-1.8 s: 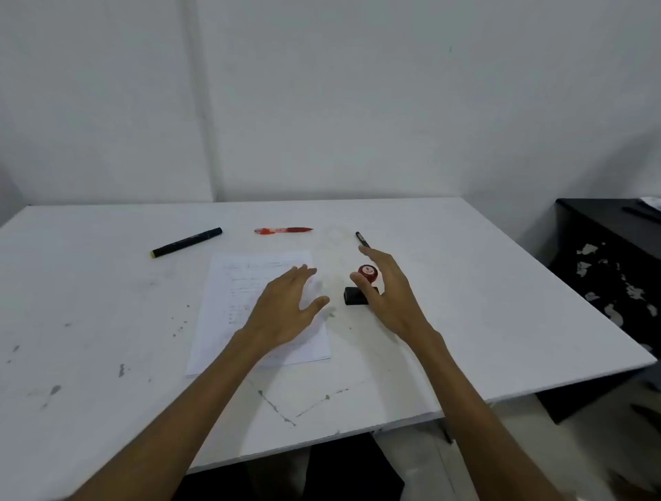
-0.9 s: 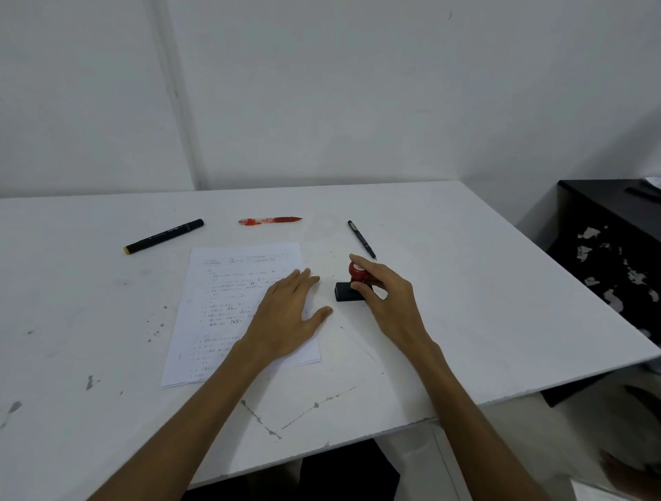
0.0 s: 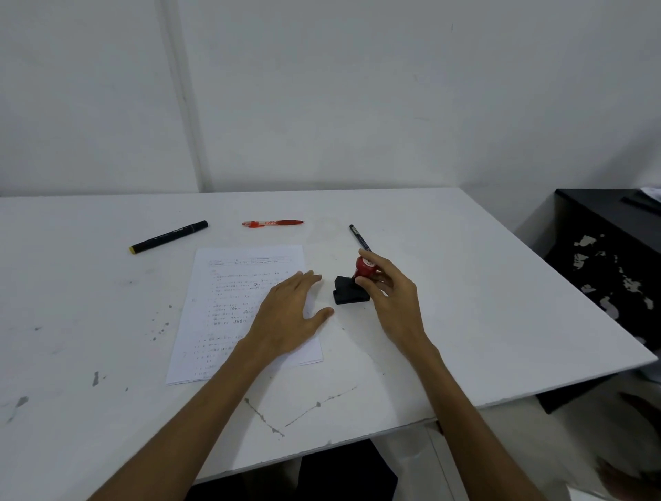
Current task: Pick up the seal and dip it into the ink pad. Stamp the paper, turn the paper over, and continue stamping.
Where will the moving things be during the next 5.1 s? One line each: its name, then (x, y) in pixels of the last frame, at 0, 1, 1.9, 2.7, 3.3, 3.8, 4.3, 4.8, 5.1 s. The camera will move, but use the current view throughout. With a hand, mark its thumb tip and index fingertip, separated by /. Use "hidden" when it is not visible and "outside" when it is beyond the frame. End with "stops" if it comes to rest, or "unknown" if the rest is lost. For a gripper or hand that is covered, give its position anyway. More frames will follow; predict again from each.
rubber stamp with red knob: (359, 276) (310, 294) (293, 327) (287, 332) (287, 332) (285, 334) (283, 335) (287, 331) (294, 305)
left hand: (331, 307)/(318, 271) (231, 309)/(218, 264) (230, 310)/(215, 272) stops
right hand: (360, 280)/(362, 253) (313, 297)/(317, 268) (297, 330)/(291, 299) (291, 322)/(287, 301) (293, 321)/(286, 300) (292, 323)/(285, 303) (292, 323)/(284, 304) (289, 331)/(285, 300) (299, 309)/(299, 274)

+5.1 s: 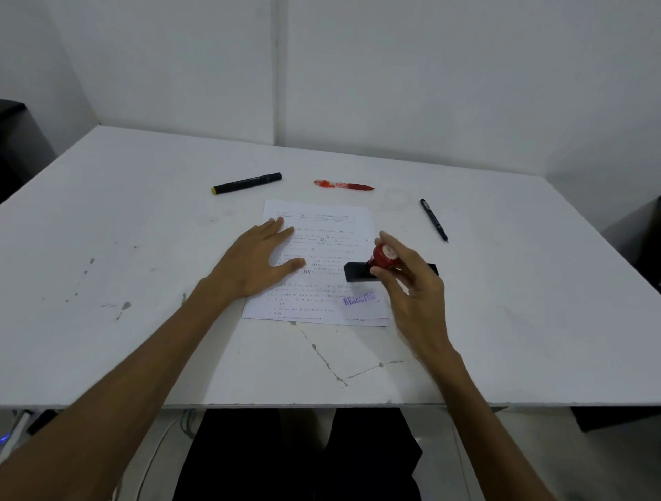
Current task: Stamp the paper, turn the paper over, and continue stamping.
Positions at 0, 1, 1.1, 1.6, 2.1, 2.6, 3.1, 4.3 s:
rubber stamp with red knob: (373, 265) (367, 231) (367, 231) (368, 231) (360, 231) (317, 230) (286, 232) (339, 259)
handwritten paper sheet: (317, 259) (317, 262) (316, 262) (310, 250) (290, 246) (212, 263) (159, 266) (158, 272)
left hand: (301, 260)/(290, 223) (290, 232)/(253, 218) (291, 231)/(255, 218) (271, 214)/(260, 222) (251, 205)/(240, 221) (165, 221)/(156, 234) (98, 231)/(87, 237) (291, 235)/(285, 208)
right hand: (375, 271)/(383, 235) (368, 235)/(379, 208) (368, 236)/(380, 208) (368, 236)/(384, 208) (360, 237)/(371, 209) (318, 236)/(326, 205) (289, 238)/(296, 206) (341, 264)/(349, 233)

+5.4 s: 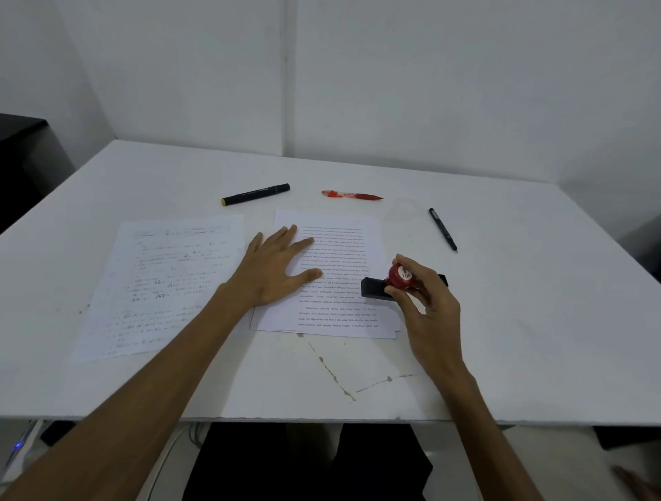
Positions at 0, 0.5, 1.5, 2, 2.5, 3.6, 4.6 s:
rubber stamp with red knob: (388, 284) (378, 295) (371, 302) (369, 303) (369, 304) (386, 250) (366, 235)
left hand: (317, 271)/(310, 235) (317, 270)/(308, 234) (317, 270)/(308, 235) (317, 270)/(308, 235) (316, 269)/(307, 234) (316, 268)/(307, 234) (298, 237)/(263, 216)
right hand: (389, 290)/(403, 258) (382, 298)/(384, 265) (375, 297)/(372, 271) (375, 299)/(372, 275) (375, 299)/(371, 277) (387, 256)/(400, 227) (366, 240)/(376, 214)

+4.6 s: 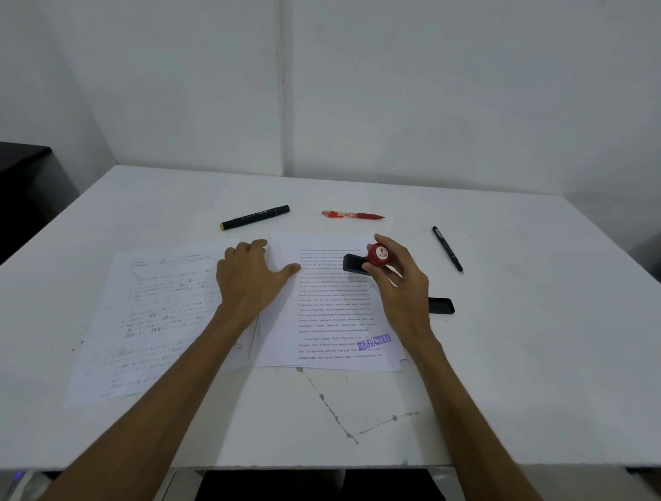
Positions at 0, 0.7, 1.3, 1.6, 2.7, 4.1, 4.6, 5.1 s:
rubber stamp with red knob: (367, 260) (367, 261) (367, 261) (349, 259) (318, 278) (388, 319) (380, 326) (379, 329)
printed paper sheet: (324, 301) (322, 295) (308, 281) (266, 289) (169, 323) stops
left hand: (298, 262)/(261, 242) (288, 246)/(268, 245) (272, 235)/(258, 244) (231, 242)/(210, 249) (170, 268)/(147, 252) (321, 305)/(318, 270) stops
right hand: (367, 266)/(377, 238) (367, 266)/(377, 240) (368, 267)/(381, 239) (349, 265)/(360, 235) (321, 283)/(329, 251) (389, 321)/(396, 284) (378, 332)/(377, 297) (386, 316)/(378, 292)

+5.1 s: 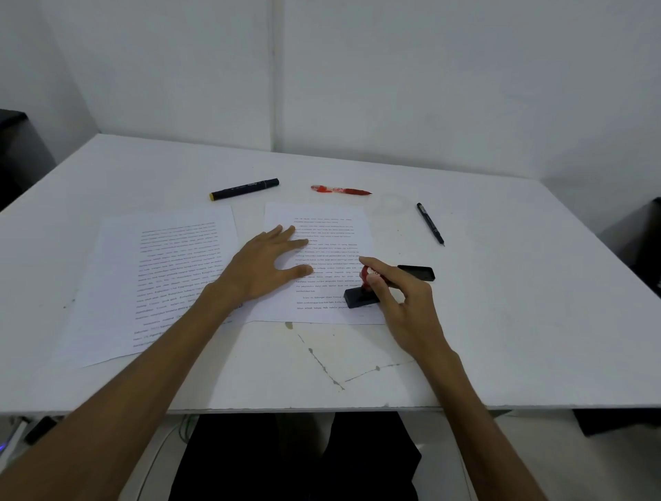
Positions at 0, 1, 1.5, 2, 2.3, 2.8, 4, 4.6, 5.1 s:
rubber stamp with red knob: (365, 289) (363, 291) (362, 292) (382, 235) (371, 228) stops
left hand: (310, 269)/(306, 239) (309, 268)/(306, 238) (309, 269)/(306, 240) (308, 268)/(305, 238) (309, 267)/(305, 237) (298, 242)/(293, 226) (290, 235)/(264, 226) (292, 234)/(262, 222) (278, 215)/(270, 219)
right hand: (372, 276)/(365, 257) (371, 278)/(365, 261) (370, 280)/(364, 259) (399, 225)/(402, 203) (382, 225)/(385, 208) stops

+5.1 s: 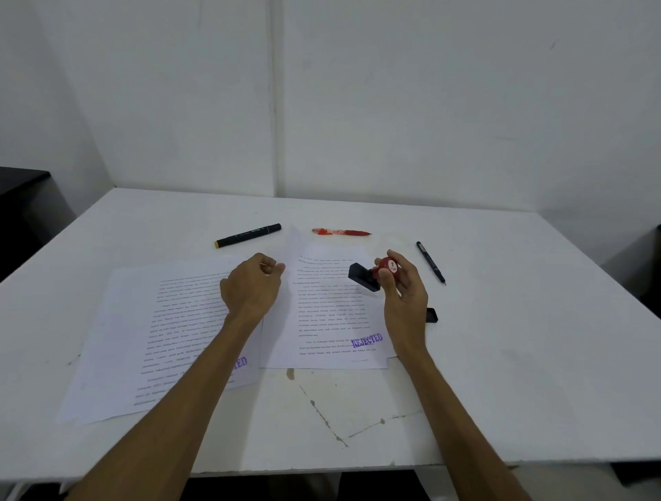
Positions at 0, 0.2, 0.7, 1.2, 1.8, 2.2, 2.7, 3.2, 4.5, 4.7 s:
rubber stamp with red knob: (373, 273) (377, 271) (389, 257) (322, 277) (307, 285) (342, 289) (384, 295) (369, 315) (371, 322) (368, 324)
printed paper sheet: (323, 300) (325, 297) (309, 273) (195, 317) (169, 332) stops
left hand: (280, 261)/(272, 265) (281, 252)/(272, 255) (259, 238)/(249, 239) (150, 271)/(136, 272) (128, 291)/(95, 281) (260, 293)/(249, 262) (316, 312)/(308, 276) stops
right hand: (384, 270)/(387, 253) (389, 268)/(393, 251) (406, 252)/(409, 236) (335, 273)/(337, 254) (320, 279)/(321, 260) (357, 282)/(358, 264) (400, 290)/(399, 272) (375, 310)/(373, 284) (377, 312)/(373, 292) (372, 315)/(368, 296)

